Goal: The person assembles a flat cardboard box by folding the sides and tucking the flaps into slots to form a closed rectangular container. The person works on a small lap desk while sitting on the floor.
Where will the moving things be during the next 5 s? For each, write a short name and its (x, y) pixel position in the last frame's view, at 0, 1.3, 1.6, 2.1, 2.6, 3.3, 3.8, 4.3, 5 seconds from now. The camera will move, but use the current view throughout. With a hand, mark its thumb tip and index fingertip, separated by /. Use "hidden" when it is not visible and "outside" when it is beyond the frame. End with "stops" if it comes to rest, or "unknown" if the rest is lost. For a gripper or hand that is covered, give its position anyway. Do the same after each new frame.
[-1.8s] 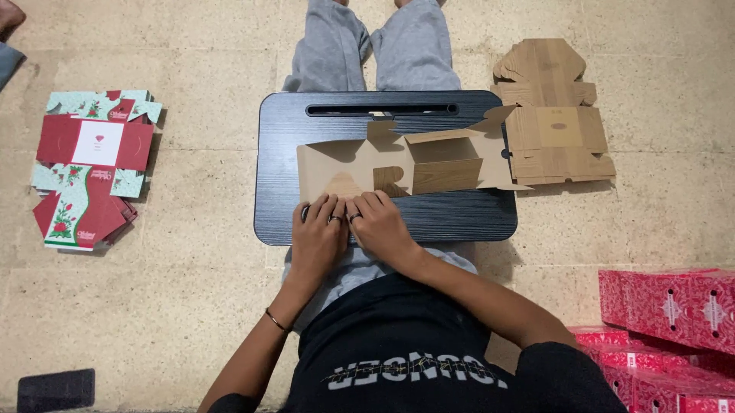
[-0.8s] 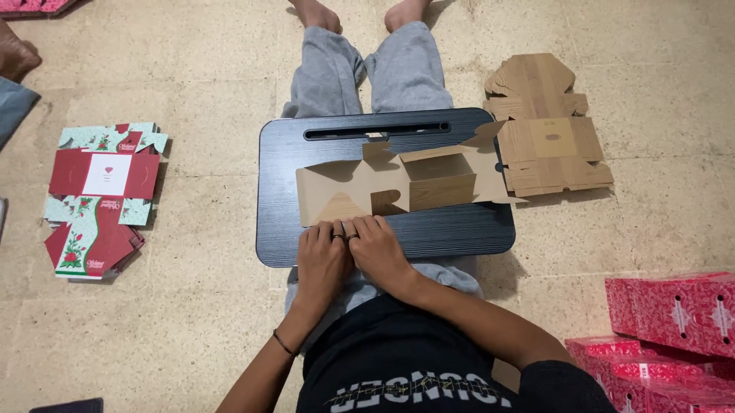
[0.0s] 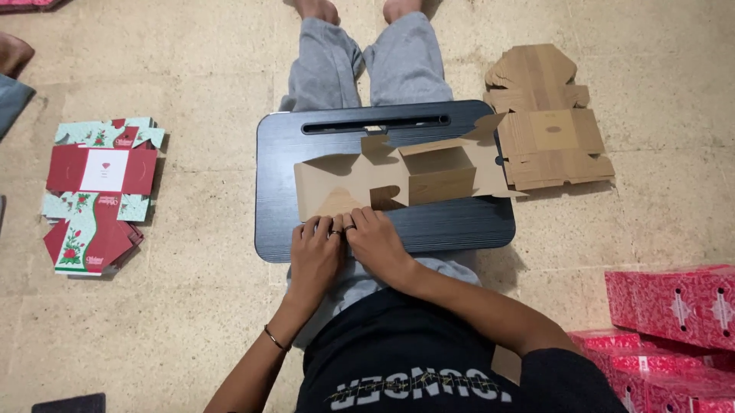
left hand: (342, 235)/(339, 219) (339, 237)/(341, 219) (339, 238)/(342, 220) (342, 241)/(339, 220) (336, 235)/(332, 220) (322, 237)/(325, 221) (307, 194)/(292, 171) (312, 193)/(315, 190) (317, 202)/(319, 188)
right hand: (351, 229)/(352, 223) (351, 233)/(350, 224) (349, 237)/(349, 225) (354, 237)/(348, 221) (346, 233)/(346, 221) (355, 226)/(352, 222) (352, 229)/(345, 195) (364, 228)/(353, 227) (338, 227)/(346, 222)

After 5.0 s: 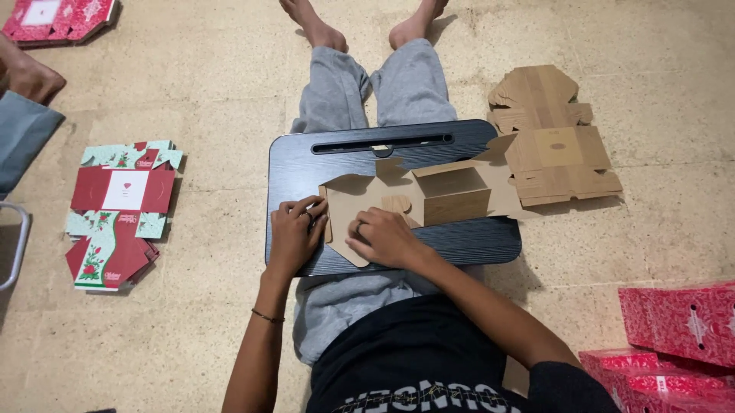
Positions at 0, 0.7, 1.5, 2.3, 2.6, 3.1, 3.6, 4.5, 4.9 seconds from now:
left hand: (326, 217)/(328, 203) (325, 231)/(325, 194) (322, 195)/(314, 172) (325, 186)/(309, 173) (332, 214)/(311, 182) (325, 231)/(328, 221) (314, 239)/(326, 229) (313, 211)/(320, 195) (316, 219)/(322, 200)
right hand: (345, 241)/(354, 236) (333, 243)/(347, 236) (336, 246)/(327, 236) (332, 256)/(327, 244) (332, 254)/(326, 240) stops

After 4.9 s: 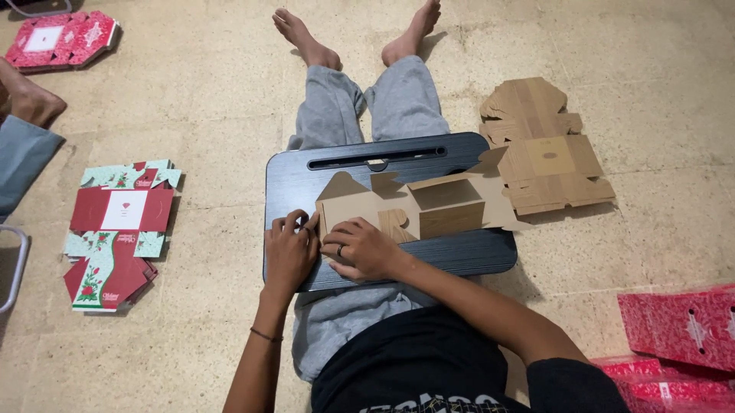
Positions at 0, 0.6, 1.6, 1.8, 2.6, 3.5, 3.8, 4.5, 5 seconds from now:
brown cardboard box blank: (411, 211) (412, 212) (408, 212) (411, 213) (407, 211) (389, 204) (383, 197) (388, 200) (373, 199)
left hand: (312, 233)/(318, 215) (314, 265)/(327, 245) (314, 239)/(321, 227) (322, 229)/(323, 209) (314, 217)/(321, 206) (307, 199)/(299, 192) (369, 224)/(355, 191) (396, 243)/(397, 227) (378, 223)/(376, 222)
right hand: (329, 264)/(325, 250) (329, 262)/(325, 246) (328, 261)/(324, 242) (329, 263)/(325, 244) (342, 246)/(344, 246) (485, 207)/(486, 193) (467, 223)/(478, 214) (459, 228)/(463, 209) (456, 219)/(463, 205)

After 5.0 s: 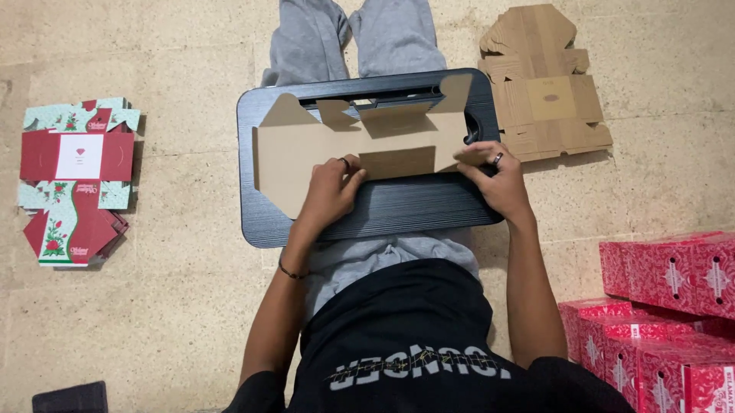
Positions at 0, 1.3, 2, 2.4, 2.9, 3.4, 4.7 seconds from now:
brown cardboard box blank: (359, 146) (358, 146) (351, 150) (338, 150) (338, 152) stops
left hand: (365, 173)/(363, 171) (385, 178)/(381, 190) (403, 196)/(395, 122) (388, 135)/(387, 131) (421, 177)/(410, 124) (399, 106)/(393, 84) (405, 163)/(405, 135)
right hand: (450, 168)/(458, 153) (468, 155)/(471, 165) (447, 157)/(449, 138) (421, 167)/(416, 147) (399, 200)/(413, 149) (398, 191)/(401, 164) (423, 174)/(415, 160)

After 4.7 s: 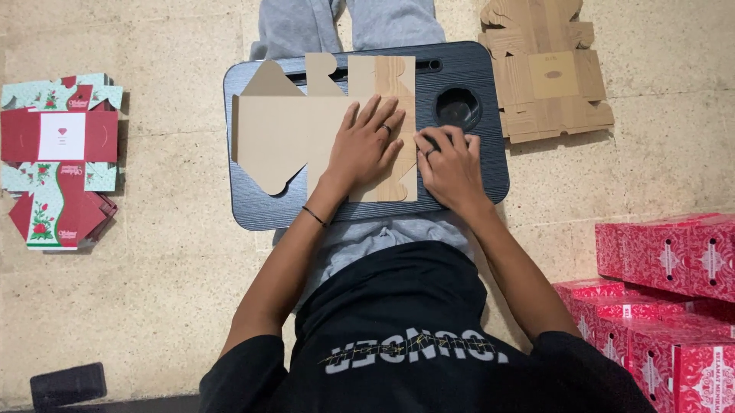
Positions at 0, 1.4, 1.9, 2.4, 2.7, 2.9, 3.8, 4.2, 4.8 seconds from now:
brown cardboard box blank: (326, 128) (367, 110) (339, 116) (341, 116) (343, 114) (343, 113) (339, 133) stops
left hand: (402, 141)/(403, 111) (404, 109)/(424, 90) (313, 132)/(308, 112) (346, 142)/(352, 113) (364, 142)/(353, 117) (364, 138)/(347, 121) (381, 149)/(371, 108) stops
right hand: (421, 152)/(413, 138) (422, 176)/(437, 138) (361, 196)/(358, 170) (387, 140)/(383, 119) (387, 120)/(385, 99) (393, 104)/(391, 84) (390, 123)/(385, 100) (394, 129)/(387, 115) (401, 171)/(396, 161)

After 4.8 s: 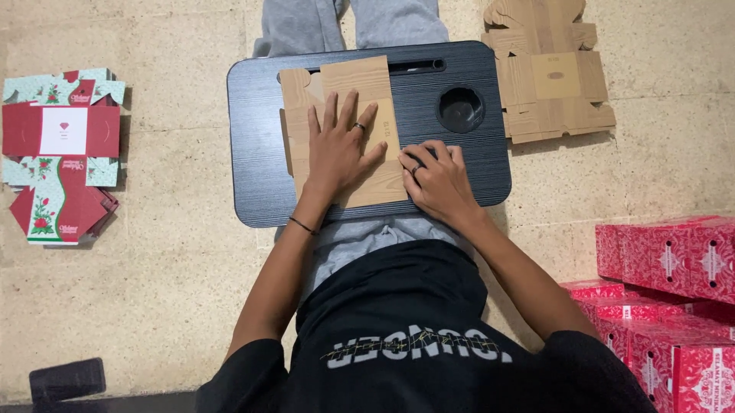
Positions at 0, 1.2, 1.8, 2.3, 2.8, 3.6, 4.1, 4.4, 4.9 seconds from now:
brown cardboard box blank: (342, 131) (343, 131) (342, 133) (342, 136) (339, 137) (371, 129) (394, 125) (392, 125) (380, 121)
left hand: (385, 147)/(374, 106) (386, 146)/(374, 106) (379, 141)/(371, 109) (295, 91)/(282, 91) (302, 78)/(293, 74) (316, 57)/(286, 27) (310, 192)/(306, 231) (312, 202)/(305, 215) (293, 145)/(290, 152)
right hand: (404, 169)/(398, 160) (395, 128)/(392, 112) (393, 195)/(398, 161) (386, 209)/(392, 163) (387, 209)/(392, 161) (426, 161)/(429, 169) (439, 134)/(449, 166) (444, 157)/(458, 184) (375, 174)/(369, 153)

